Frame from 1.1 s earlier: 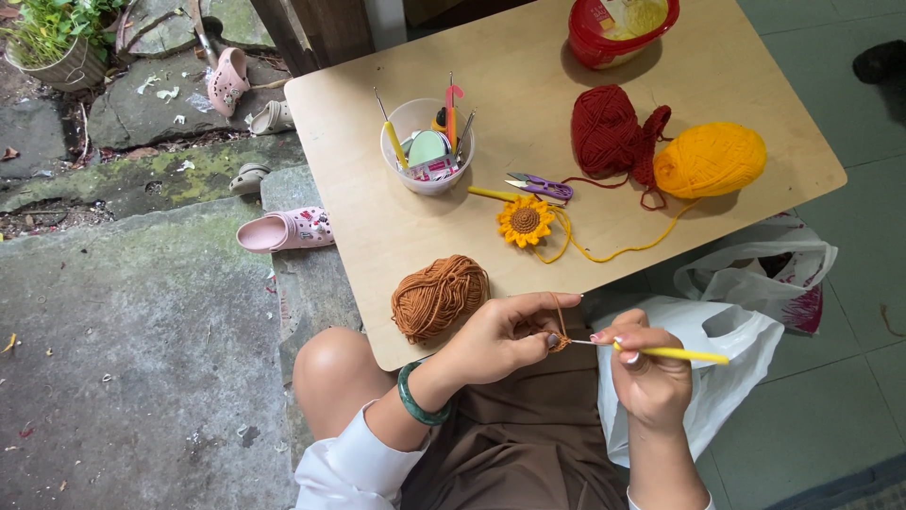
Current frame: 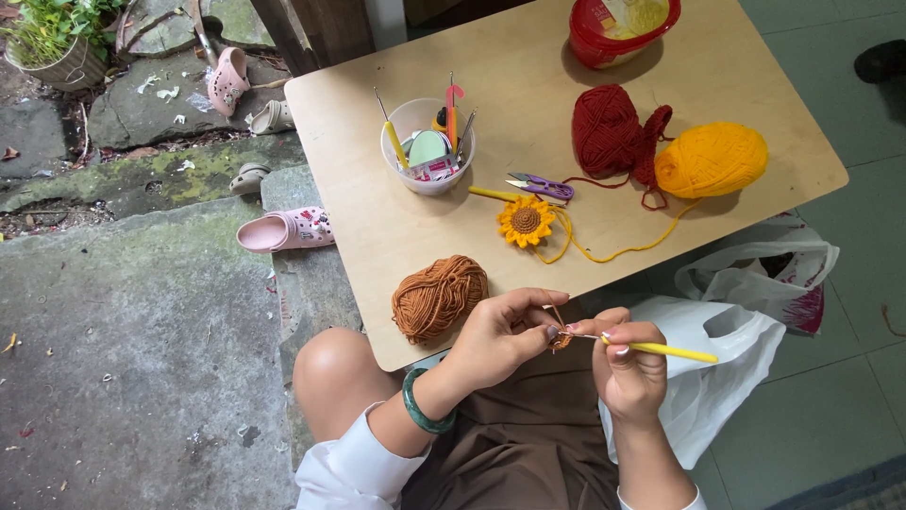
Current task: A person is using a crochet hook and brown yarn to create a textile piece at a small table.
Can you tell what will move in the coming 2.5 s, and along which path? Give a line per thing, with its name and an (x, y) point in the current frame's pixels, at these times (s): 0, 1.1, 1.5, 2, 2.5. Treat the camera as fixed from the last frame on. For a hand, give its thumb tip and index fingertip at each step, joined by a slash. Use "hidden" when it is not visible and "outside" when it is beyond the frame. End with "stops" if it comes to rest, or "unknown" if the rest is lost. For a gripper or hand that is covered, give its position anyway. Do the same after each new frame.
yellow-handled crochet hook: (646, 347) (604, 386) (637, 370) (635, 362) (603, 385)
small brown crochet piece: (561, 339) (578, 331) (559, 334) (564, 335) (575, 326)
right hand: (615, 347)/(609, 339) (587, 346)/(582, 346) (605, 356)/(596, 356) (606, 355)/(602, 345) (589, 351)/(579, 346)

